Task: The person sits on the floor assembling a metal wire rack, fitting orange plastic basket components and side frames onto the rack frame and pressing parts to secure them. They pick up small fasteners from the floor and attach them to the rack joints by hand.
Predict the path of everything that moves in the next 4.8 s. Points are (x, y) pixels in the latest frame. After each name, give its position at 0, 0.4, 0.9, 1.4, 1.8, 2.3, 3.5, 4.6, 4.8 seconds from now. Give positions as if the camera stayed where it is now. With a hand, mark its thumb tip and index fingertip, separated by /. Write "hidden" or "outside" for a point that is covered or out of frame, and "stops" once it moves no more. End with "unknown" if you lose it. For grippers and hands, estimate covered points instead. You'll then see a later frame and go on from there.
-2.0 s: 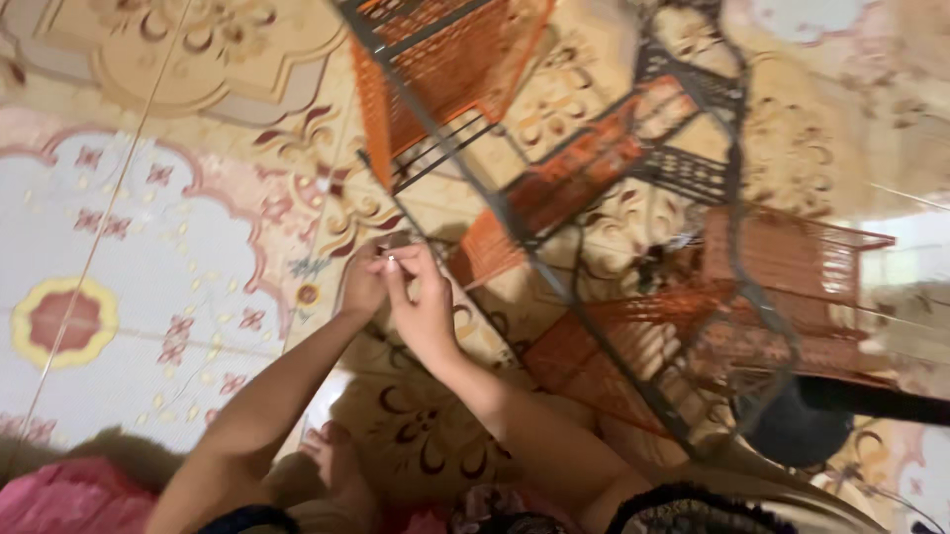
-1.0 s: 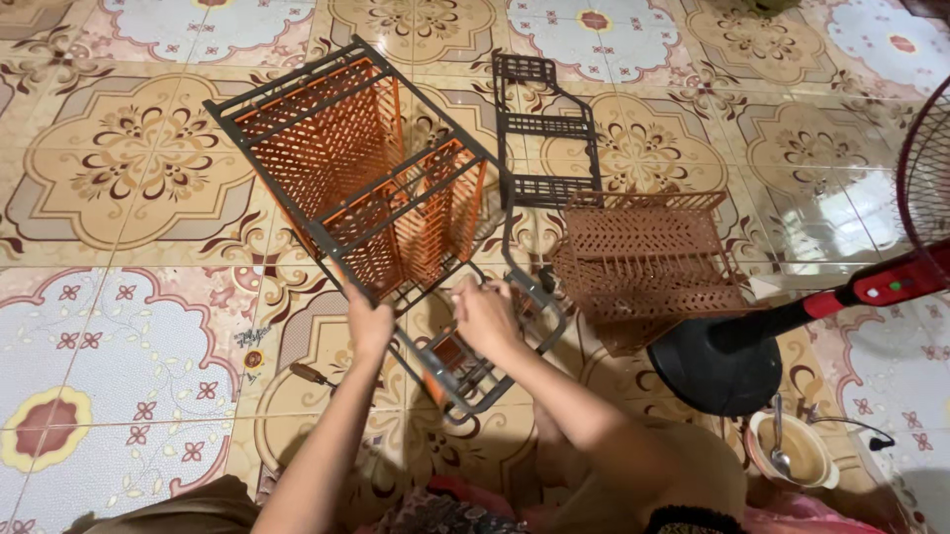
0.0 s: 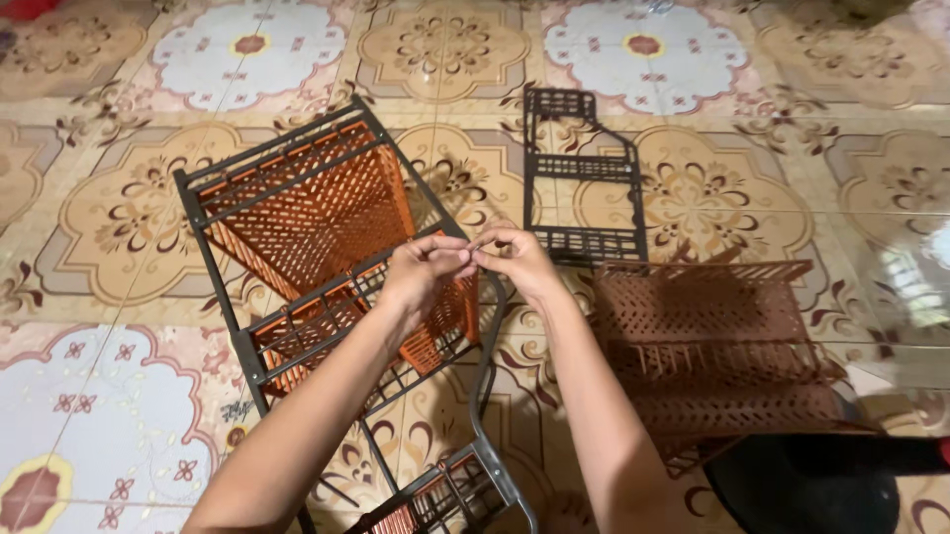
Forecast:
left hand: (461, 253)/(462, 245) (459, 250)/(458, 246) (463, 245)/(461, 239) (469, 252)/(462, 243) (444, 272)/(456, 248) (454, 279)/(464, 251) stops

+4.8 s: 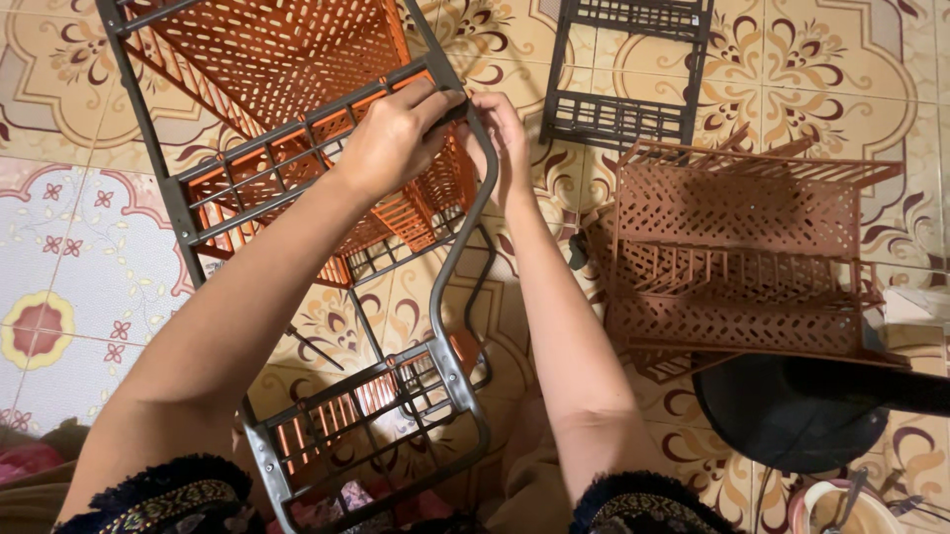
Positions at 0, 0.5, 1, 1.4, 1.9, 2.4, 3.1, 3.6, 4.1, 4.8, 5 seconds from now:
left hand: (440, 133)/(460, 97) (439, 132)/(459, 98) (443, 134)/(447, 102) (448, 132)/(446, 119) (442, 134)/(439, 129) (443, 146)/(442, 128) (449, 150)/(457, 123) (446, 147)/(460, 118) (449, 151)/(466, 120) (460, 155)/(460, 118) (455, 161)/(455, 117)
right hand: (460, 126)/(467, 106) (468, 122)/(467, 102) (460, 127)/(465, 116) (466, 133)/(464, 117) (475, 136)/(483, 109) (469, 134)/(456, 128) (482, 128)/(469, 121) (482, 127)/(467, 123) (489, 132)/(473, 128) (486, 127)/(481, 133) (489, 125)/(490, 132)

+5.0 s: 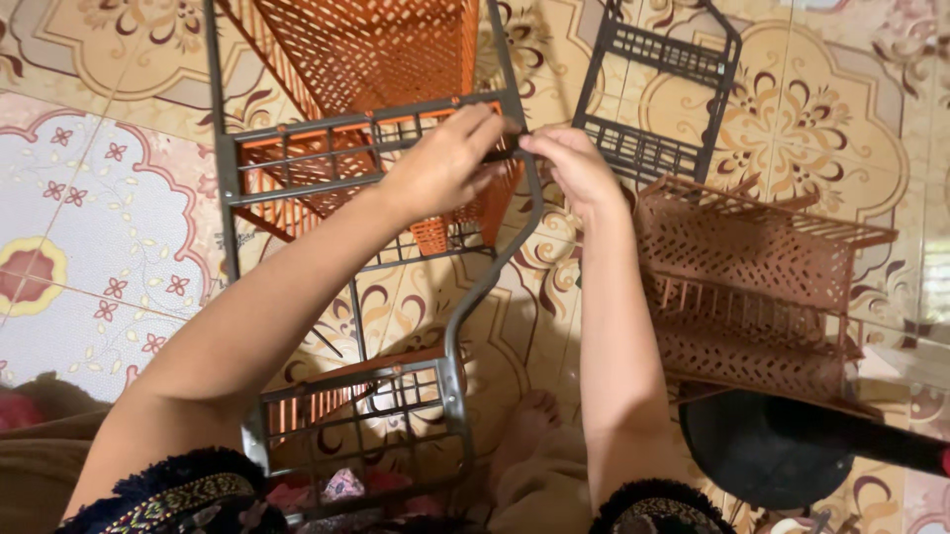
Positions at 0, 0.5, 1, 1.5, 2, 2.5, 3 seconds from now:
dark rack frame with orange baskets: (378, 178) (420, 182) stops
brown-handled screwdriver: (308, 325) (308, 325) (296, 316) (283, 307) (263, 303) hidden hidden
left hand: (501, 172)/(510, 131) (255, 161)/(256, 152) (242, 255)/(244, 268) (262, 290)/(250, 294) (249, 285)/(240, 287) (285, 282)/(269, 282) (266, 269)/(248, 271)
right hand: (529, 140)/(528, 147) (560, 124)/(593, 87) (176, 273)/(179, 260) (271, 277)/(270, 271) (247, 278)/(240, 267) (260, 275)/(256, 271) (233, 255)/(228, 255)

